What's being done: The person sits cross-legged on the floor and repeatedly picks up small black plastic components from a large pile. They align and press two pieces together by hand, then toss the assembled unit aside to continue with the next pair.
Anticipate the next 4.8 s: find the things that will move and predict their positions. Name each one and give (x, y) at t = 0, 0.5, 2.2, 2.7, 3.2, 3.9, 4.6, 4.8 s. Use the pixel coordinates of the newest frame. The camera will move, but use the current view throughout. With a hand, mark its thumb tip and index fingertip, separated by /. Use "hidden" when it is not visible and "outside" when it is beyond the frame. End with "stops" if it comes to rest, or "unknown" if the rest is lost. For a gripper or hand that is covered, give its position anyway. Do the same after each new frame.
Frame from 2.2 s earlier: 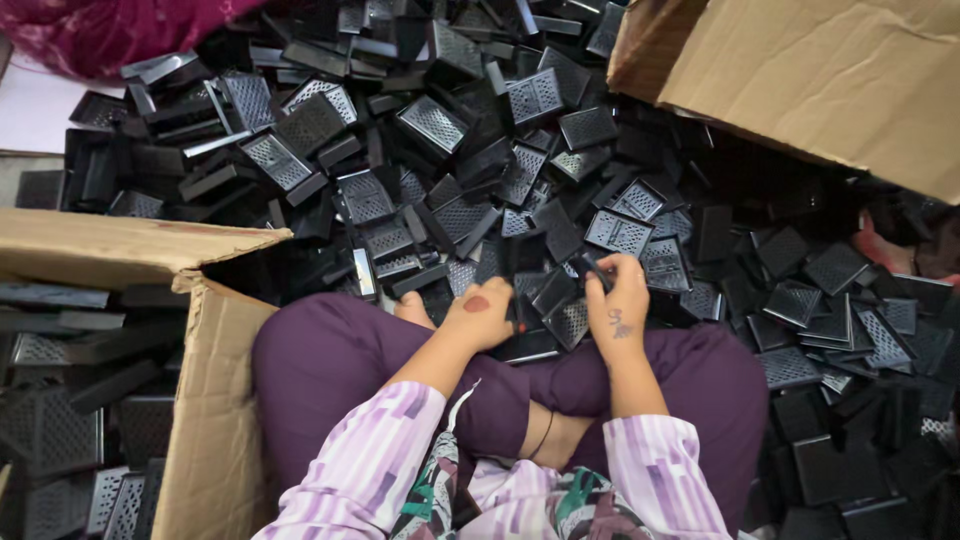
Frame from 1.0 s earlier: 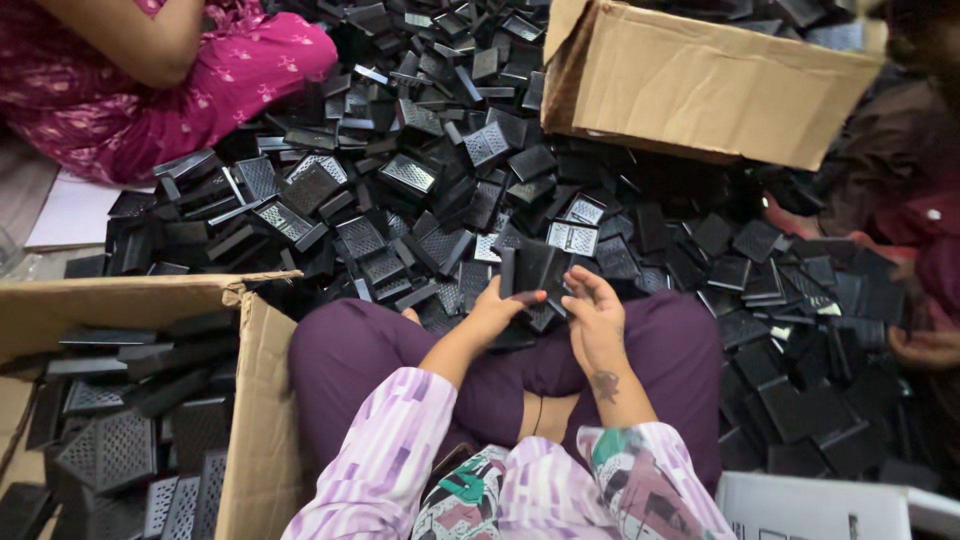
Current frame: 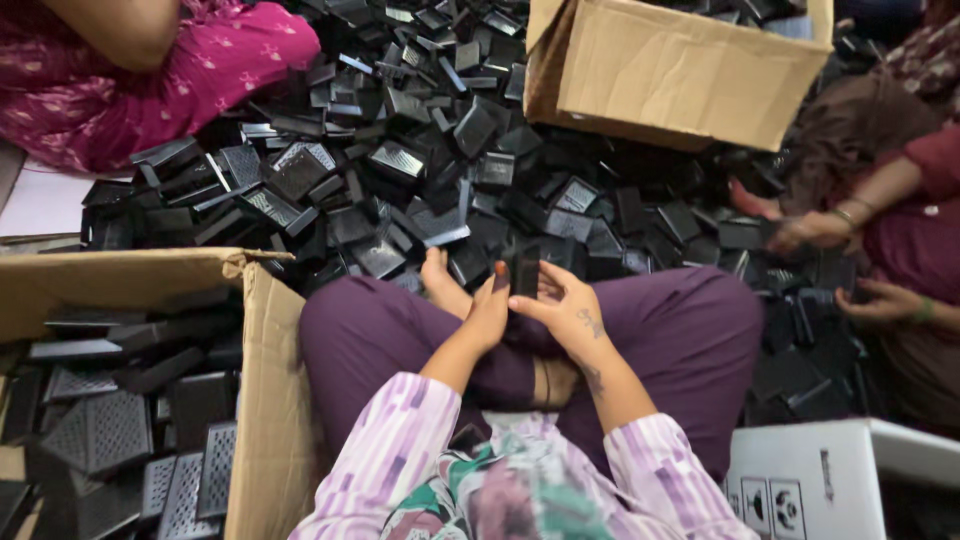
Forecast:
black plastic case half: (518, 279) (488, 249) hidden hidden hidden hidden hidden hidden
black plastic case half: (530, 279) (498, 249) hidden hidden hidden hidden hidden hidden
black plastic case half: hidden hidden hidden hidden (504, 207) (481, 193) (478, 176) (468, 177)
left hand: (504, 260)/(523, 269) (482, 255)/(488, 246) (438, 231)/(421, 220) (420, 211)/(404, 176) (442, 247)/(440, 224) (446, 214)/(429, 190) (433, 182)/(421, 167) (443, 184)/(436, 170)
right hand: (514, 304)/(535, 263) (500, 283)/(503, 241) unknown

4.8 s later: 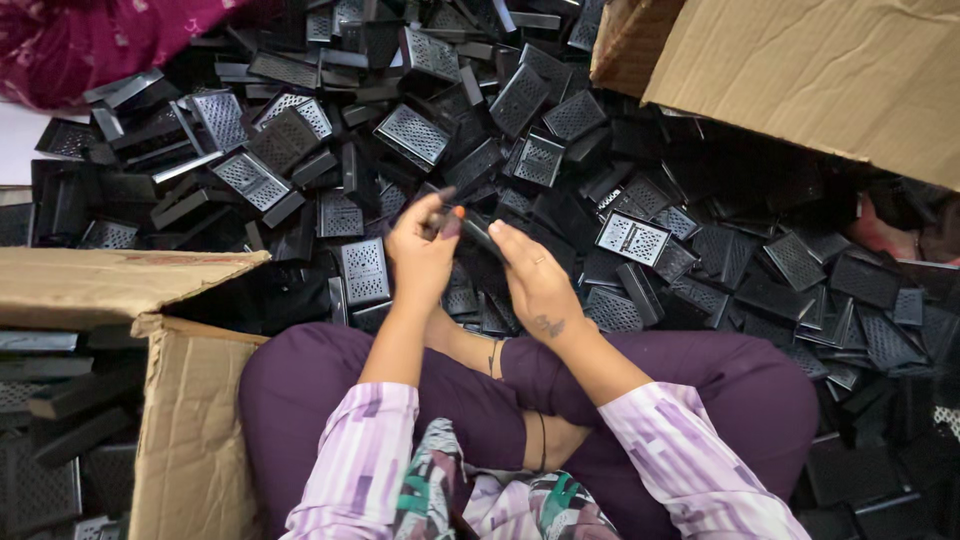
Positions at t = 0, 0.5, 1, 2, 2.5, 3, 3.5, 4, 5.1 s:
black plastic case half: (480, 237) (461, 245) (487, 253) (484, 254) (468, 268) hidden hidden hidden hidden
black plastic case half: (442, 220) (443, 236) (475, 253) (474, 250) (462, 264) hidden hidden hidden hidden
black plastic case half: hidden hidden hidden hidden hidden hidden (528, 288) (511, 242) (538, 233)
left hand: (450, 219)/(443, 195) (422, 218)/(456, 215) (461, 224)/(474, 215) (469, 245)/(490, 230) (407, 217)/(436, 234) (499, 287)/(489, 252) (529, 314)/(509, 277) (527, 268)/(495, 247) (508, 238)/(504, 209)
right hand: (509, 263)/(496, 226) (480, 285)/(478, 250) (481, 295)/(489, 246) (497, 289)/(492, 289) (482, 284)/(484, 250) outside (532, 272)/(552, 258) (554, 259)/(566, 204) (557, 240)/(561, 216)

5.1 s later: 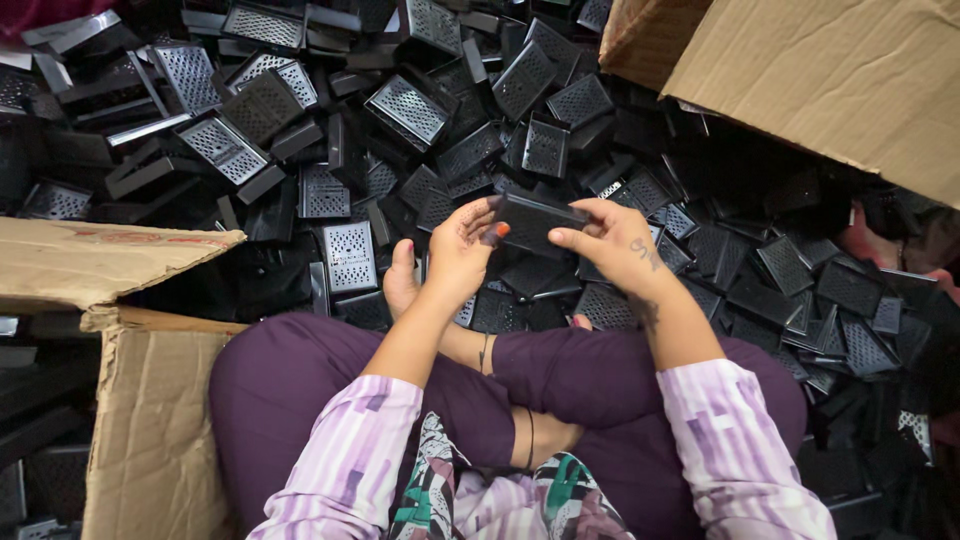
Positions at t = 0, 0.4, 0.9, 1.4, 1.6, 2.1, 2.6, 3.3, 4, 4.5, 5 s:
black plastic case half: hidden hidden hidden hidden hidden (506, 238) (533, 234) (519, 203) (551, 297) (558, 255) (700, 114)
black plastic case half: hidden hidden hidden hidden hidden (550, 228) (564, 220) (532, 203) (562, 302) (562, 262) (705, 121)
left hand: (501, 230)/(499, 198) (502, 228)/(502, 191) (506, 219)/(495, 191) (472, 254)/(453, 217) (475, 271)/(464, 242) (508, 249)/(494, 225) (531, 270)/(532, 223) (510, 240)/(514, 203) (553, 281)/(545, 293) (537, 259)/(542, 238) (492, 266)/(465, 208)
right hand: (556, 236)/(561, 211) (554, 234)/(564, 206) (560, 226)/(573, 191) (879, 20)/outside (633, 253)/(678, 206) (555, 240)/(564, 204) (563, 220)/(585, 186) (538, 233)/(547, 187) (575, 225)/(566, 250) (601, 193)/(593, 222) (713, 134)/(726, 90)

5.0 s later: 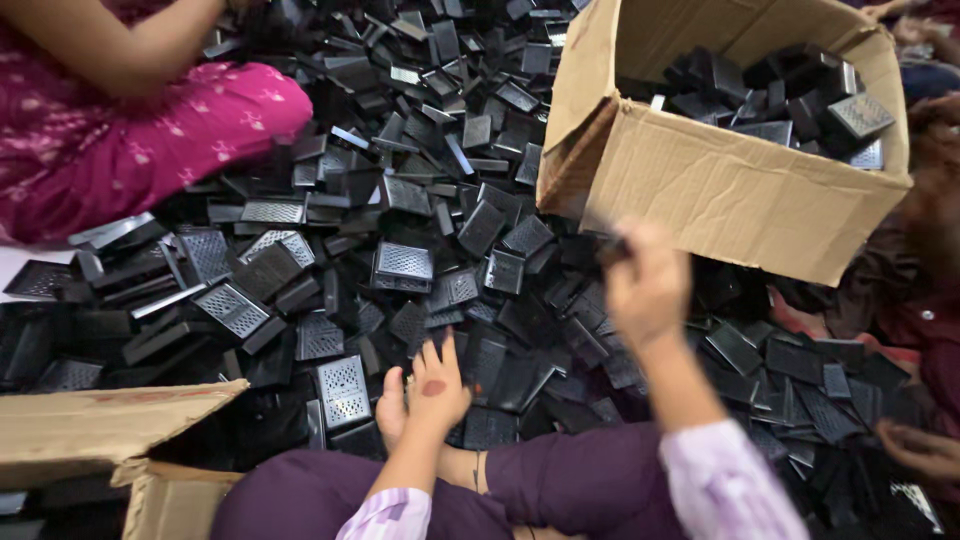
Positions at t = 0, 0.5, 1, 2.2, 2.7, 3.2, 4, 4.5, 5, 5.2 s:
black plastic case half: hidden hidden (486, 397) (486, 374) (483, 391) (484, 370) (494, 380) (486, 381) (485, 390) (487, 389)
black plastic case half: hidden hidden (524, 362) (501, 375) (498, 391) (499, 370) (508, 380) (498, 381) (497, 390) (498, 389)
left hand: (476, 385)/(446, 336) (472, 407)/(464, 366) (507, 374)/(481, 376) (473, 352)/(481, 341) (481, 352)/(498, 352) (475, 349)/(504, 353) (492, 361)/(507, 355) (474, 346)/(497, 361) (476, 350)/(496, 362) (479, 353)/(496, 357)
right hand: (625, 261)/(625, 232) (647, 241)/(661, 230) (546, 403)/(536, 344) (520, 356)/(509, 332) (492, 426)/(488, 353) (498, 425)/(500, 328) (505, 425)/(500, 336) stops

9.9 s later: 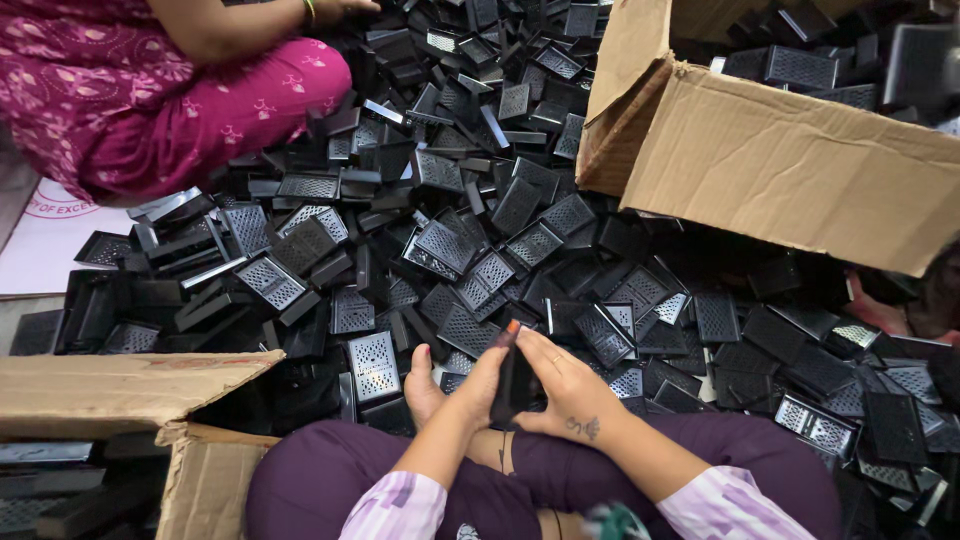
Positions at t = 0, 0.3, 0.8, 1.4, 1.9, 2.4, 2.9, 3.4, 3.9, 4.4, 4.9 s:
black plastic case half: (509, 382) (508, 366) (494, 346) (494, 350) (489, 342) (484, 377) (520, 356) (520, 340) (533, 355) (541, 358) (543, 354)
black plastic case half: (521, 382) (523, 367) (506, 347) (507, 354) (504, 347) (498, 379) (530, 357) (530, 340) (543, 355) (555, 356) (562, 344)
left hand: (511, 341)/(536, 342) (501, 325)/(514, 327) (478, 331)/(491, 311) (469, 323)/(487, 315) (514, 344)/(495, 317) (470, 333)/(488, 352) (535, 358)/(532, 313) (557, 380)/(516, 304) (564, 414)/(532, 309) (562, 403)/(528, 309) (567, 398)/(531, 310)
right hand: (518, 415)/(520, 333) (510, 404)/(523, 320) (506, 393)/(516, 340) (500, 402)/(506, 341) (508, 407)/(504, 359) (505, 436)/(492, 367) (546, 362)/(529, 315) (545, 338)/(537, 314) (544, 352)/(538, 321) (549, 356)/(532, 336) (550, 343)/(537, 321)

